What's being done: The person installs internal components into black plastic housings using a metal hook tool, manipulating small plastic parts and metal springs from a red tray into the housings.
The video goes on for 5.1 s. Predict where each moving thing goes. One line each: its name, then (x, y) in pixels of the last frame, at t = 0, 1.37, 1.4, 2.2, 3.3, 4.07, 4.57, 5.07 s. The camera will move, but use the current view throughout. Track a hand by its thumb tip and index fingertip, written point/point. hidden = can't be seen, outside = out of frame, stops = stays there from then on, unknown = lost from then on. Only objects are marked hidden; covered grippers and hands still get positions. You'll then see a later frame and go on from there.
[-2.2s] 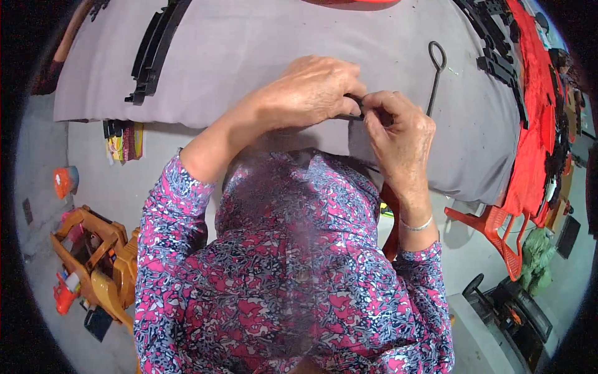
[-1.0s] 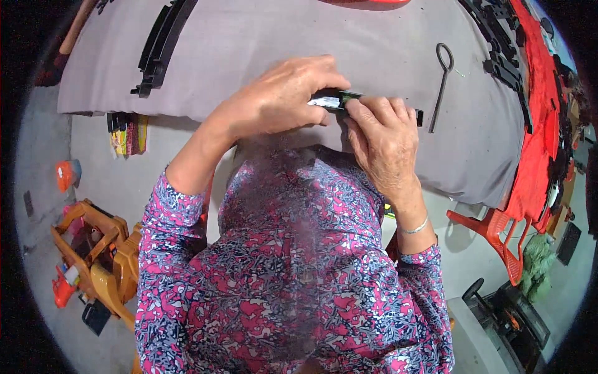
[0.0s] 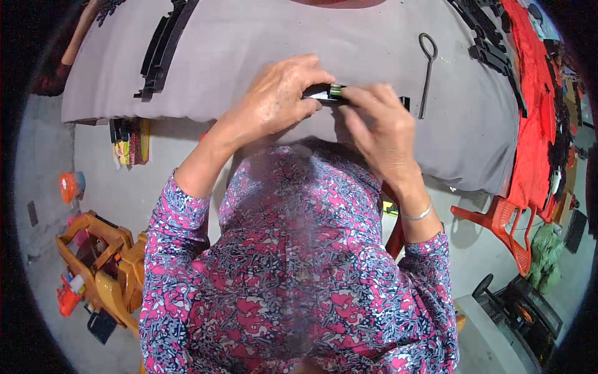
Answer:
long black plastic housing: (335, 94) (344, 99) (343, 99) (344, 100) (342, 100) (344, 110) (346, 116) (341, 104)
metal hook tool with loop handle: (429, 72) (426, 68) (424, 67) (450, 69) (443, 45) (411, 63) stops
small green translucent vial: (337, 92) (345, 95) (344, 95) (344, 95) (345, 96) (354, 107) (354, 111) (347, 102)
left hand: (311, 101)/(326, 79) (333, 107)/(343, 85) (334, 107)/(344, 85) (335, 108)/(346, 85) (334, 109)/(348, 85) (334, 121)/(351, 100) (336, 124)/(355, 101) (332, 55)/(335, 32)
right hand: (352, 109)/(351, 95) (423, 61)/(431, 57) (423, 62)/(431, 57) (493, 48)/(450, 72) (453, 15)/(429, 50) outside outside (373, 2)/outside

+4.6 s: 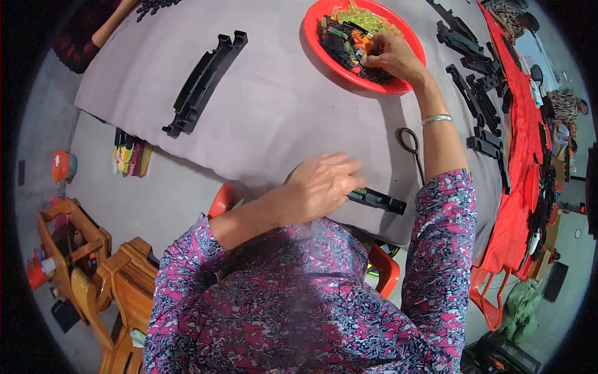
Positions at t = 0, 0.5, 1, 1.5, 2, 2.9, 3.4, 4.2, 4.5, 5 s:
small flat black plastic piece: hidden (390, 108) (384, 173) (374, 189) (361, 188) (359, 187) (360, 188) (363, 188) (364, 188) hidden
left hand: (341, 199)/(361, 183) (356, 148)/(361, 123) (372, 171)/(371, 174) (357, 184)/(367, 162) (340, 195)/(348, 178) (337, 195)/(347, 177) (336, 195)/(348, 175) (340, 201)/(364, 190) (339, 206)/(359, 198) (337, 204)/(359, 195)
right hand: (364, 58)/(369, 51) (401, 106)/(401, 100) (388, 184)/(389, 167) (385, 186)/(388, 183) (375, 188)/(378, 187) (376, 185)/(392, 175) (378, 185)/(396, 176) (378, 186)/(394, 175) (378, 190)/(393, 178) (378, 197)/(388, 180)

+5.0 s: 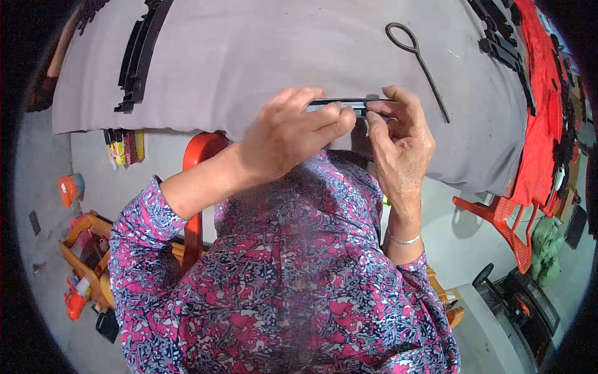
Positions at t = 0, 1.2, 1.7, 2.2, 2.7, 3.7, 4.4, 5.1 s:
metal hook tool with loop handle: (425, 69) (449, 99) (451, 86) (449, 82) (437, 80) (413, 87) (449, 92) (411, 92)
left hand: (325, 132)/(350, 116) (343, 125)/(358, 113) (339, 127)/(368, 113) (344, 130)/(367, 111) (347, 133)/(369, 112) (344, 135)/(359, 119) (344, 126)/(360, 111) (343, 132)/(360, 117)
right hand: (376, 115)/(386, 92) (478, 71)/(453, 63) (492, 70)/(454, 75) (486, 60)/(449, 91) (460, 49)/(427, 84) (427, 51)/(403, 97) (469, 52)/(438, 100) (391, 67)/(385, 94)

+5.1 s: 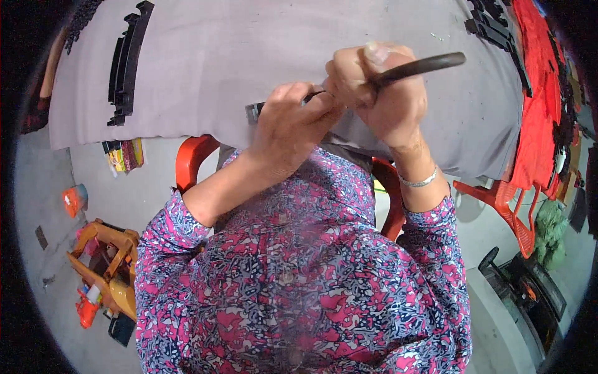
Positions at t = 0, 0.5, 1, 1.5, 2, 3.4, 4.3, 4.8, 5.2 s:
long black plastic housing: (318, 97) (344, 96) (336, 97) (335, 98) (334, 96) (327, 79) stops
metal hook tool with loop handle: (383, 79) (424, 78) (430, 75) (429, 77) (421, 71) (450, 71) (381, 16) (376, 16) (375, 14)
left hand: (327, 124)/(342, 108) (325, 116)/(339, 101) (326, 114)/(343, 100) (324, 114)/(343, 100) (322, 113)/(339, 99) (332, 135)/(338, 99) (330, 141)/(347, 100) (326, 138)/(348, 100) (326, 131)/(348, 96)
right hand: (363, 56)/(361, 83) (446, 38)/(417, 87) (454, 46)/(426, 84) (452, 46)/(424, 86) (441, 40)/(418, 80) (501, 41)/(470, 71) outside/(383, 12) outside/(375, 16) outside/(376, 17)

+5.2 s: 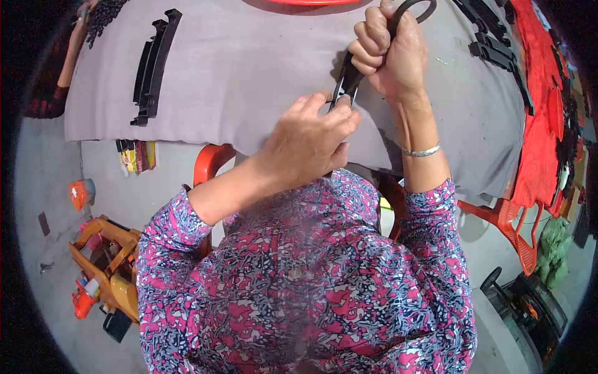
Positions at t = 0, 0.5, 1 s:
metal hook tool with loop handle: (385, 39) (431, 54) (408, 69)
left hand: (338, 145)/(359, 114) (337, 145)/(347, 107) (350, 132)/(337, 77)
right hand: (387, 2)/(386, 42) (447, 20)/(430, 24) (400, 38)/(402, 42)

